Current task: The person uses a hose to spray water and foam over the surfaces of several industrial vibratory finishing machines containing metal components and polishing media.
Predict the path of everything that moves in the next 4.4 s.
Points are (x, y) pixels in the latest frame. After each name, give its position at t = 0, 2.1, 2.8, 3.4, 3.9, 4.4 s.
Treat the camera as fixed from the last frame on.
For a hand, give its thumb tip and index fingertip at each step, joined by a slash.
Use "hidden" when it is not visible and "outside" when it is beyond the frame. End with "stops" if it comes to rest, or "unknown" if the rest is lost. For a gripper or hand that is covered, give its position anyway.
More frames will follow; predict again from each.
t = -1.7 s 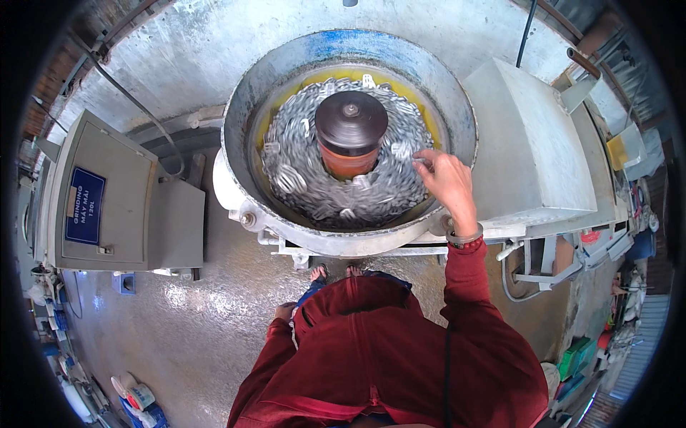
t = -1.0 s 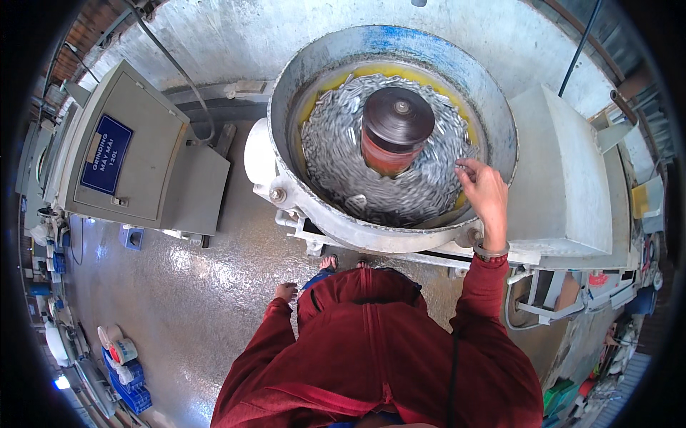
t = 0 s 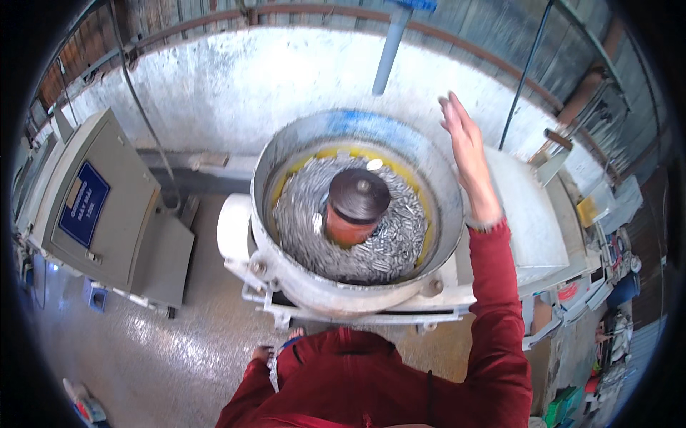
left hand: (271, 351)/(274, 347) (259, 361)/(261, 355) (264, 371)/(265, 366) (262, 368)/(263, 363) (261, 367)/(263, 363) (265, 372)/(266, 367)
right hand: (446, 114)/(451, 98) (429, 29)/(411, 11) stops

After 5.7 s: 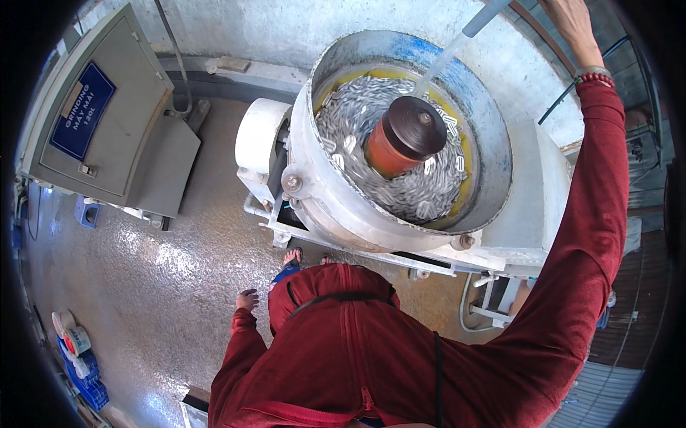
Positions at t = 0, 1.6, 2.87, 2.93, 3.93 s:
left hand: (254, 295)/(255, 289) (292, 226)/(294, 220) (289, 221)/(293, 215) (285, 222)/(288, 217) (273, 217)/(270, 205)
right hand: outside outside (469, 191)/(468, 184) (469, 189)/(466, 182) (456, 191)/(463, 174)

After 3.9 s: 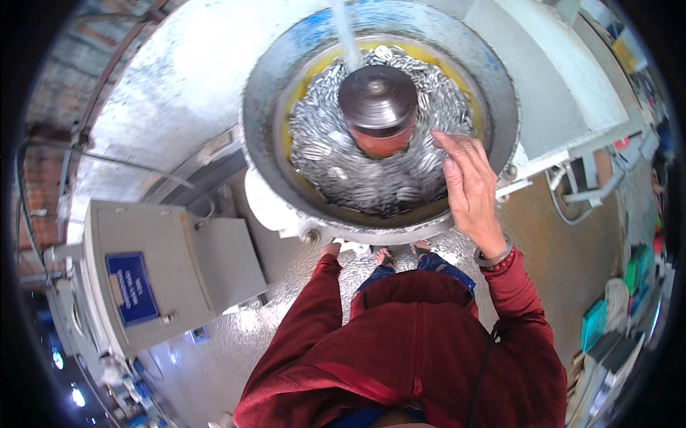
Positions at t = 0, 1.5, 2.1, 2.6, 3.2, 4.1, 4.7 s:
left hand: (334, 249)/(325, 241) (287, 191)/(243, 206) (284, 204)/(249, 199) stops
right hand: (434, 159)/(429, 132) (459, 103)/(467, 58) (456, 108)/(460, 63) (456, 109)/(448, 89) (454, 117)/(446, 106) (473, 98)/(483, 58) (460, 107)/(465, 63)

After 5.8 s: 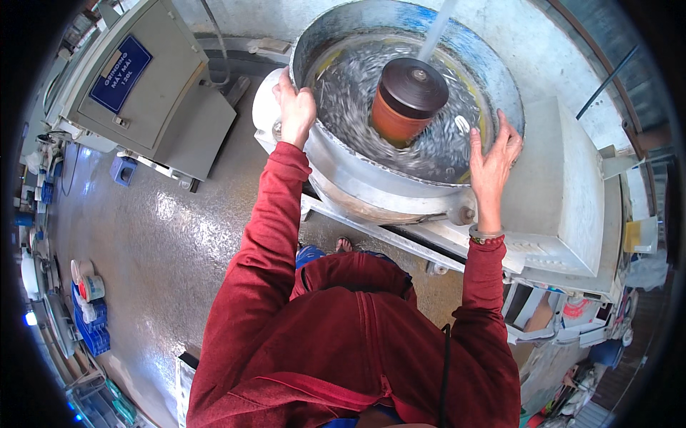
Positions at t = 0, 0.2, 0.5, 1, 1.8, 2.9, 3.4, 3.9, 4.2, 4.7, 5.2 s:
left hand: (303, 91)/(285, 68) (304, 90)/(286, 68) (304, 91)/(287, 68) (302, 90)/(284, 69) (302, 91)/(285, 69) (304, 93)/(286, 69) (303, 96)/(284, 71) (244, 180)/(225, 158) (203, 337)/(195, 331) (163, 353)/(166, 357) (181, 349)/(184, 349)
right hand: (475, 133)/(503, 112) (474, 133)/(502, 112) (474, 137)/(499, 113) (473, 136)/(498, 113) (486, 135)/(519, 117) unknown

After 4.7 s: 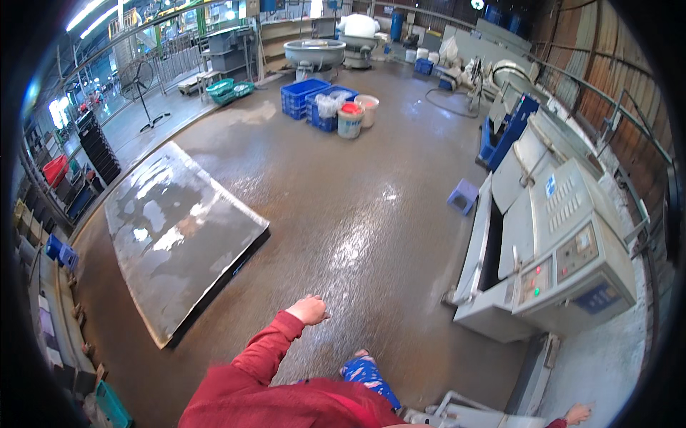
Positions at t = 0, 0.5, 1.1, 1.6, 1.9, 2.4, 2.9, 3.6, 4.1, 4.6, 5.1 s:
left hand: (329, 318)/(317, 311) (304, 288)/(301, 286) (365, 163)/(363, 164) (393, 139)/(391, 142) (368, 123)/(367, 125) (397, 88)/(393, 90) (375, 79)/(376, 80) (389, 62)/(390, 64) (381, 54)/(379, 56) (381, 53)/(380, 55) (374, 56)/(373, 57)
right hand: (588, 402)/(596, 403) (409, 253)/(411, 248) (477, 199)/(476, 199) (460, 145)/(460, 148) (437, 102)/(436, 101) (442, 126)/(441, 127) (425, 80)/(424, 81) (426, 79)/(427, 80) (415, 67)/(415, 68) (413, 65)/(414, 66) (391, 46)/(391, 47)

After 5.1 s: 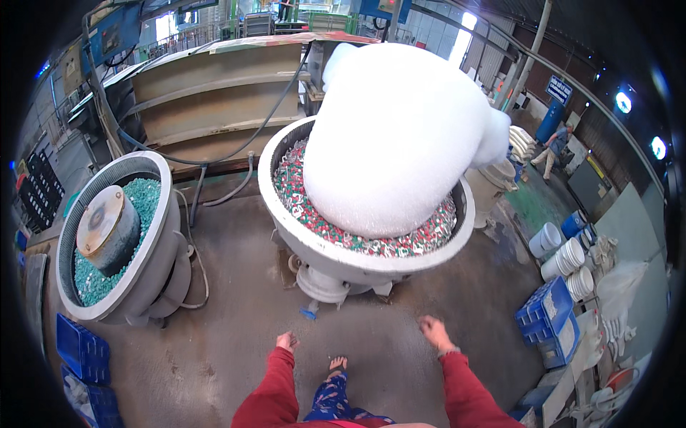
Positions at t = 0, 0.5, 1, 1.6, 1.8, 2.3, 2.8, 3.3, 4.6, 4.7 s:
left hand: (290, 331)/(292, 331) (295, 310)/(301, 311) (294, 302)/(299, 305) (304, 308)/(303, 309) (308, 307)/(308, 309) (400, 280)/(397, 286) (548, 347)/(545, 340) unknown
right hand: (425, 326)/(423, 323) (454, 373)/(453, 374) (459, 388)/(455, 388) outside outside outside outside outside unknown

